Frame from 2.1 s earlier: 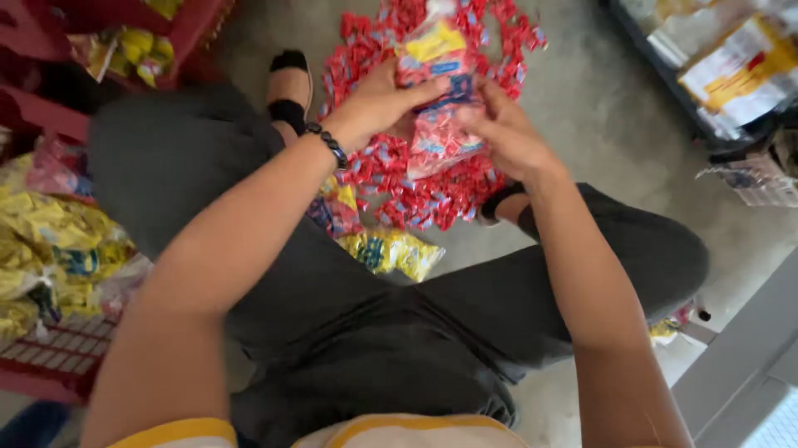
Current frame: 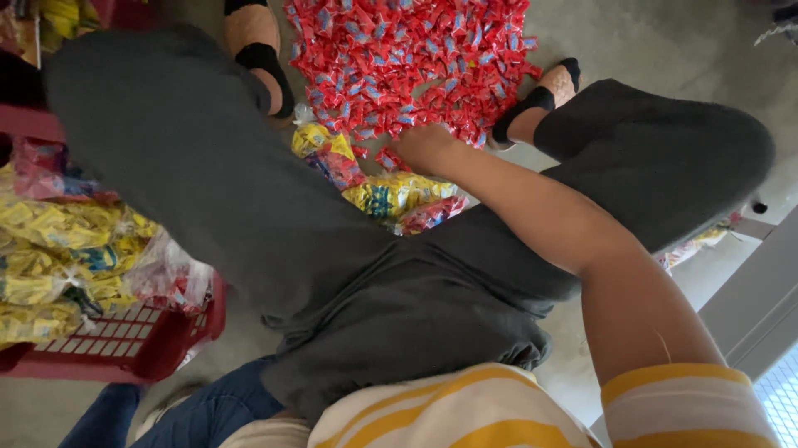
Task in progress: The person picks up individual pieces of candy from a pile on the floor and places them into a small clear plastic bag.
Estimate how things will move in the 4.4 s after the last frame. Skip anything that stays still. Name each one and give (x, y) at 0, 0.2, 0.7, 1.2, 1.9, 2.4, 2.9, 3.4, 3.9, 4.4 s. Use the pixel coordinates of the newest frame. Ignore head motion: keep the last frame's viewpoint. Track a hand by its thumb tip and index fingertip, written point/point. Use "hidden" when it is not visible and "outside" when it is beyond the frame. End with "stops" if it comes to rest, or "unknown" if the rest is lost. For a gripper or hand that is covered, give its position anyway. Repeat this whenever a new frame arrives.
small clear plastic bag: hidden hidden hidden hidden (22, 53) outside outside outside outside outside
right hand: (413, 157)/(399, 149) (379, 161)/(375, 150) (390, 149)/(377, 143) (402, 145)/(384, 136) (353, 77)/outside outside outside outside outside outside

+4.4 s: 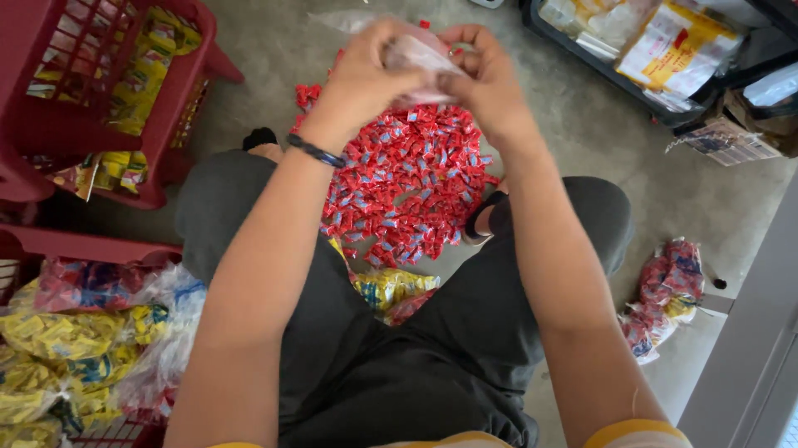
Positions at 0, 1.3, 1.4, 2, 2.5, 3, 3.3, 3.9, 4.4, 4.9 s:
small clear plastic bag: (414, 60) (417, 66) (412, 70) (360, 90) (361, 95) (362, 90) (363, 91) (351, 87) (354, 88) (363, 86)
left hand: (427, 76)/(422, 43) (406, 55)/(402, 37) (410, 62)/(405, 51) (344, 76)/(345, 73) (347, 87)/(345, 79) (349, 90)/(352, 75) (354, 88)/(351, 69) (342, 87)/(342, 69) (348, 87)/(344, 66) (353, 82)/(348, 65)
right hand: (441, 81)/(446, 37) (449, 83)/(420, 67) (449, 76)/(427, 52) (433, 251)/(440, 260) (405, 198)/(404, 197) (399, 265)/(392, 270) (390, 217)/(381, 218) (366, 287)/(360, 271) (361, 253)/(358, 240) (390, 275)/(409, 261)

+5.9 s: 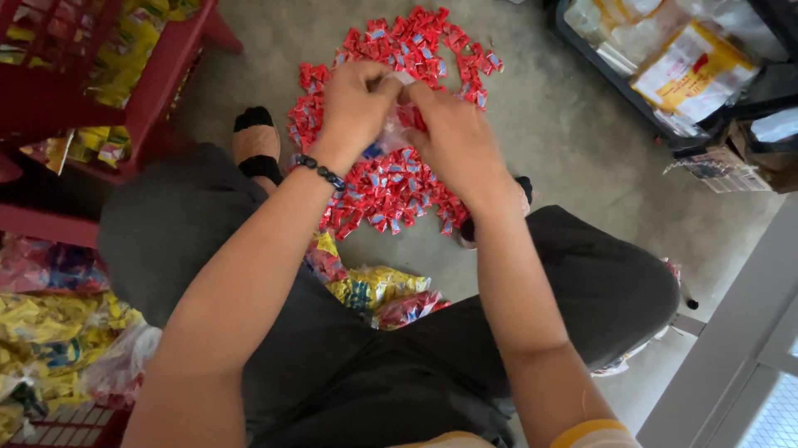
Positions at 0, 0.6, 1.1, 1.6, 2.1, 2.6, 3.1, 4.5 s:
small clear plastic bag: (394, 115) (415, 119) (399, 97) (401, 77) (388, 70) (391, 98) (404, 93) (388, 63)
handful of red candies: hidden hidden hidden hidden (445, 97) (415, 84) hidden hidden
left hand: (394, 80)/(398, 88) (416, 94)/(416, 97) (396, 66)/(396, 71) (396, 51)/(397, 63) (380, 38)/(382, 43) (403, 52)/(405, 65) (400, 58)/(399, 72) (378, 29)/(381, 42)
right hand: (412, 131)/(411, 96) (430, 112)/(441, 85) (411, 196)/(413, 190) (387, 213)/(402, 194) (438, 105)/(434, 99) (411, 105)/(413, 60) (408, 96)/(429, 68) (396, 154)/(399, 144)

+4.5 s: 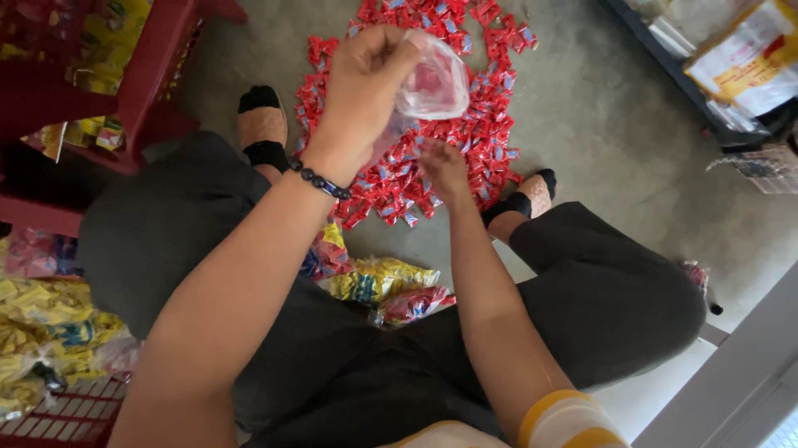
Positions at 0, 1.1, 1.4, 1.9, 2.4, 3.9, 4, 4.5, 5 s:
small clear plastic bag: (429, 82) (418, 84) (413, 74) (416, 65) (415, 66) (408, 70) stops
left hand: (420, 43)/(422, 56) (412, 40)/(414, 56) (406, 38)/(412, 45) (411, 27)/(413, 49) (407, 34)/(412, 38) (403, 27)/(409, 42) stops
right hand: (424, 153)/(428, 142) (473, 93)/(474, 91) (419, 174)/(420, 166) (396, 170)/(411, 164) (419, 143)/(422, 147) (396, 181)/(402, 156) (391, 183)/(404, 149) (391, 180)/(397, 165) (372, 174)/(392, 159)

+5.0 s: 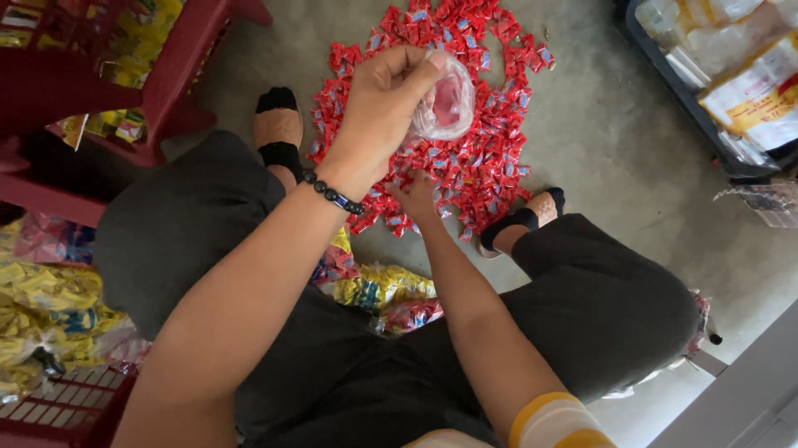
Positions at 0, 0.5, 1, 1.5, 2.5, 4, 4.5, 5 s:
small clear plastic bag: (443, 100) (435, 92) (437, 117) (454, 121) (428, 106) (427, 115) (425, 107) (435, 114)
handful of red candies: hidden (430, 154) (466, 130) hidden hidden hidden hidden hidden
left hand: (440, 60)/(443, 75) (428, 54)/(431, 65) (437, 70)/(442, 81) (453, 116)/(451, 95) (419, 66)/(411, 77) (418, 66)/(414, 81) (420, 64)/(413, 82) (432, 74)/(431, 88)
right hand: (387, 187)/(407, 173) (427, 153)/(428, 149) (459, 134)/(464, 91) (472, 127)/(485, 92) (421, 203)/(427, 198) (436, 134)/(453, 98) (480, 112)/(481, 108) (423, 226)/(436, 229)

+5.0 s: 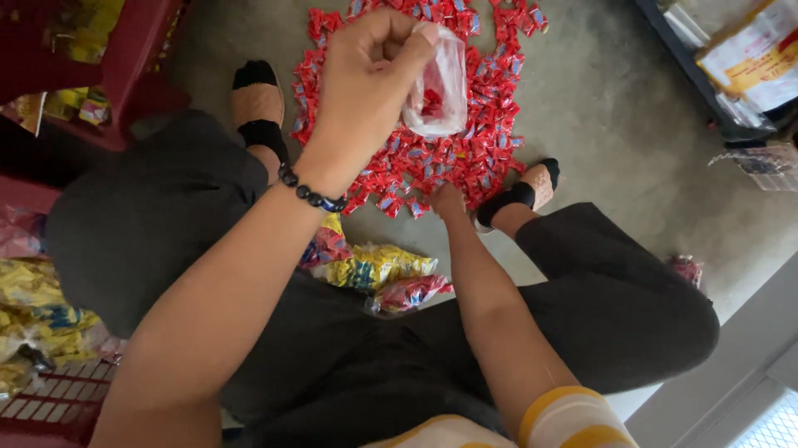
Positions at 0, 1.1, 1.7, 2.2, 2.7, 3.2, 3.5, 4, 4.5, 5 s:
small clear plastic bag: (435, 83) (432, 67) (436, 65) (432, 61) (428, 74) (436, 86) (436, 57) (438, 63) (430, 57) (421, 58)
handful of red candies: hidden hidden hidden (432, 149) (476, 69) hidden hidden hidden hidden hidden
left hand: (432, 33)/(430, 51) (426, 13)/(425, 33) (431, 12)/(429, 30) (424, 9)/(422, 27) (419, 27)/(417, 39) (426, 38)/(422, 46) (423, 12)/(421, 22) (423, 16)/(423, 34) (419, 11)/(418, 28) (410, 11)/(410, 26)
right hand: (421, 199)/(435, 202) (410, 201)/(426, 198) (430, 176)/(437, 167) (424, 139)/(424, 151) (459, 85)/(473, 40) (457, 86)/(467, 56) (464, 85)/(463, 97) (392, 171)/(389, 151) (401, 166)/(401, 154) (416, 147)/(424, 144)

